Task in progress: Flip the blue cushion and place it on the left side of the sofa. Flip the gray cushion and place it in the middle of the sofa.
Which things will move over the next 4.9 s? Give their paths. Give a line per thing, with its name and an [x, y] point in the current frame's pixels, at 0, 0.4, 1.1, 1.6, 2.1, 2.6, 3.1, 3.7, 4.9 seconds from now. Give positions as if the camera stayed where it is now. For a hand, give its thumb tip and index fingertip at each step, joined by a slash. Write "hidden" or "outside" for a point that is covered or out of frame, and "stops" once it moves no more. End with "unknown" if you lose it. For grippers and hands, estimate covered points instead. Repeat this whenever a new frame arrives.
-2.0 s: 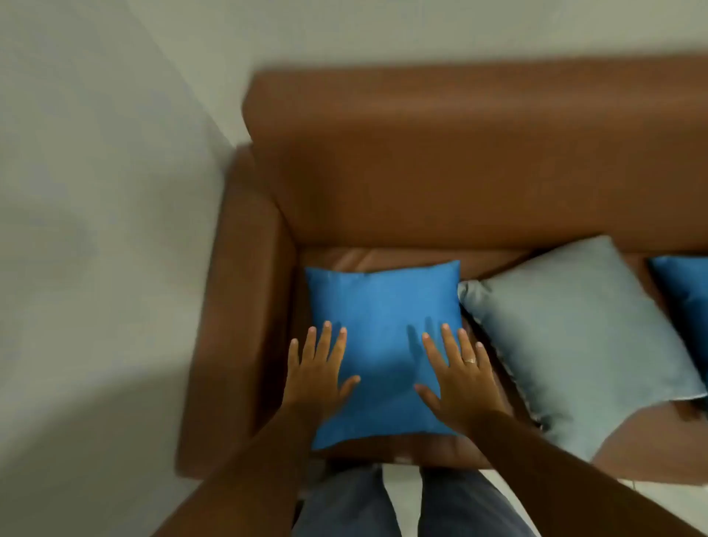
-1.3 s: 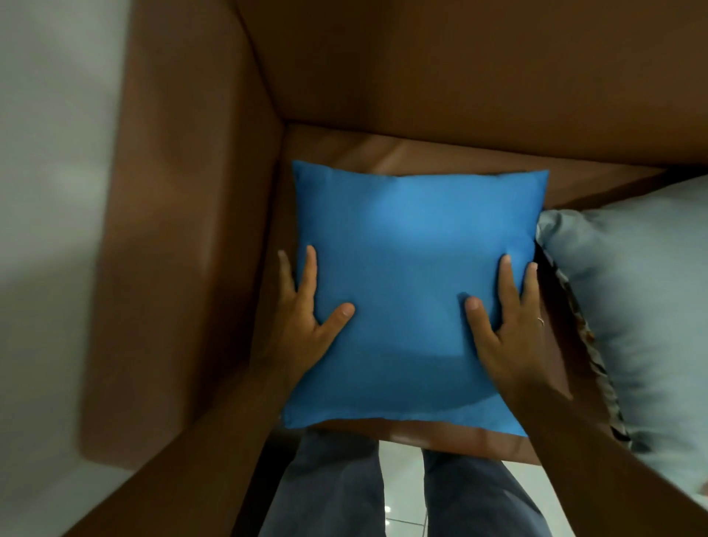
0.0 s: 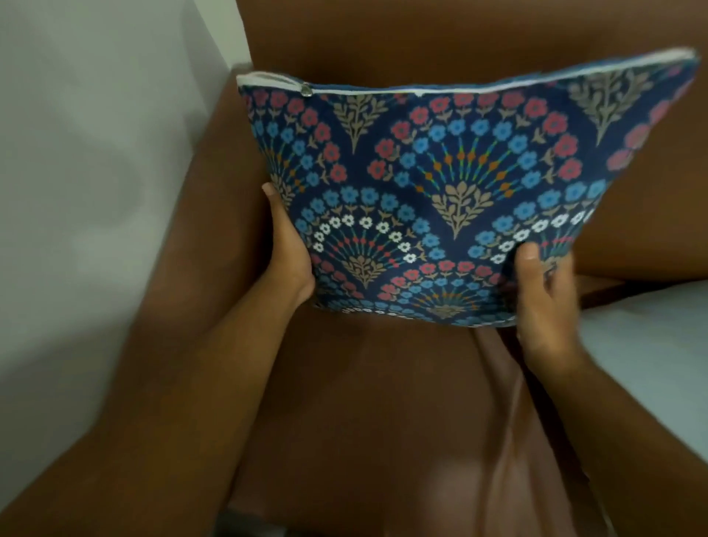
blue cushion with floral fan pattern: [431, 199] [431, 166] [438, 177] [394, 193] stops
gray cushion with cream floral front: [658, 360] [658, 360] [658, 360] outside outside outside outside outside outside
left hand: [268, 186]/[316, 180] [282, 228]/[334, 220] [282, 260]/[333, 251] [629, 416]/[568, 378] [672, 415]/[616, 354] outside/[618, 327] outside [651, 267]/[662, 291] [630, 335]/[621, 332]
right hand: [522, 242]/[536, 220] [516, 193]/[540, 98] [533, 250]/[597, 158] outside outside outside outside outside outside

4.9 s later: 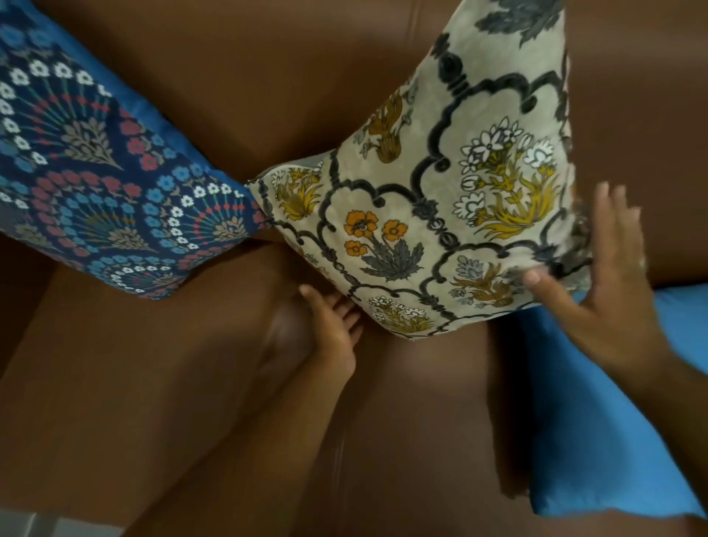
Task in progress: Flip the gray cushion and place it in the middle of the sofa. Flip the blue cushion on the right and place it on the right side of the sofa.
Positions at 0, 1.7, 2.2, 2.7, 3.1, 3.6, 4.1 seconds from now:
gray cushion with cream floral front: [442, 205] [562, 229] stops
blue cushion with floral fan pattern: [619, 415] hidden outside outside outside outside outside

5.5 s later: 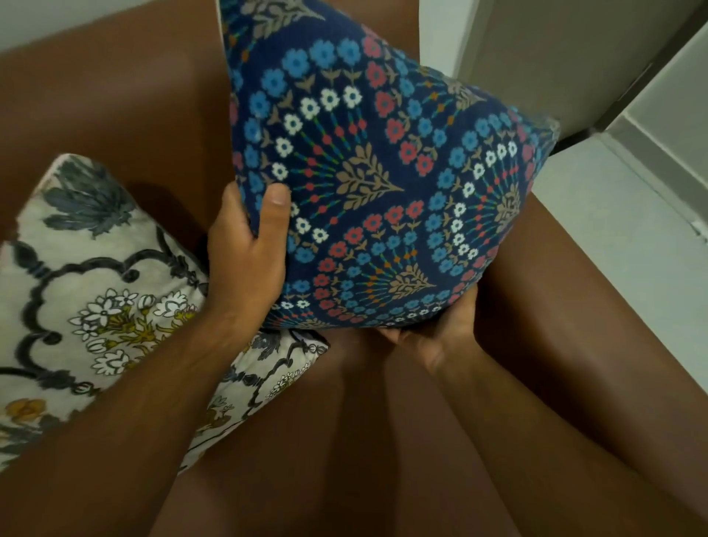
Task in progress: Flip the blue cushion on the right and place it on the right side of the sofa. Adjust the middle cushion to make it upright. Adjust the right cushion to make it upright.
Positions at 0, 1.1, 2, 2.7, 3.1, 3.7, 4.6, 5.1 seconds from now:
gray cushion with cream floral front: [116, 321] [116, 321] [130, 344] [33, 362] [14, 334] [19, 350] outside outside
blue cushion with floral fan pattern: [371, 183] [380, 191] [172, 345] [172, 345] [172, 345] [172, 345] [309, 258] [393, 217]
left hand: [277, 182]/[275, 180] [307, 217]/[262, 174] outside outside outside outside [114, 305]/[50, 223] [285, 185]/[229, 112]
right hand: [464, 264]/[406, 271] [437, 292]/[397, 290] [252, 347]/[266, 333] [125, 399]/[223, 363] [107, 364]/[211, 306] [96, 401]/[194, 332] [401, 322]/[403, 318] [437, 292]/[389, 292]

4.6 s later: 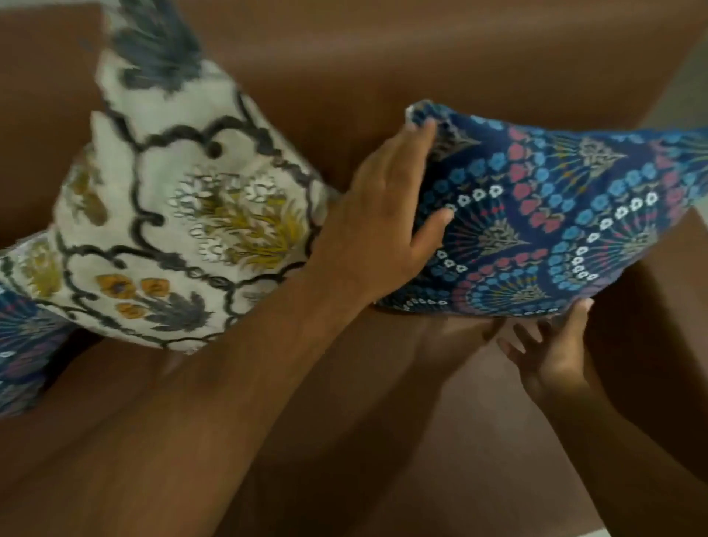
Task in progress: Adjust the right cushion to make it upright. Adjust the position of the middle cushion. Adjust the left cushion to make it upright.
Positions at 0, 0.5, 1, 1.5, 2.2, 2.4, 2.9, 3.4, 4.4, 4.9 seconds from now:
blue cushion with floral fan pattern: [24, 349] [24, 349] [24, 349] [24, 349] [24, 349] [24, 349] [24, 349] [24, 349] outside outside
gray cushion with cream floral front: [171, 216] [171, 216] [171, 216] [171, 216] [171, 216] [171, 216] [266, 226] [274, 220] [253, 275] [253, 275]
blue cushion with floral fan pattern: [537, 216] [606, 202] [603, 191] [600, 185] [581, 175] [605, 170] [448, 237] [448, 237] hidden hidden
left hand: [443, 204]/[416, 125] [599, 145]/[571, 73] [548, 225]/[521, 119] [542, 211]/[504, 130] [528, 185]/[488, 114] [503, 176]/[480, 98] [82, 213]/[109, 192] [76, 191]/[110, 182] outside outside
right hand: [584, 294]/[554, 296] [609, 279]/[550, 270] [599, 277]/[533, 265] [633, 251]/[632, 266] [596, 221]/[613, 257] [532, 273]/[524, 294] [333, 288]/[320, 284] [339, 258]/[358, 275] outside/[22, 322] outside

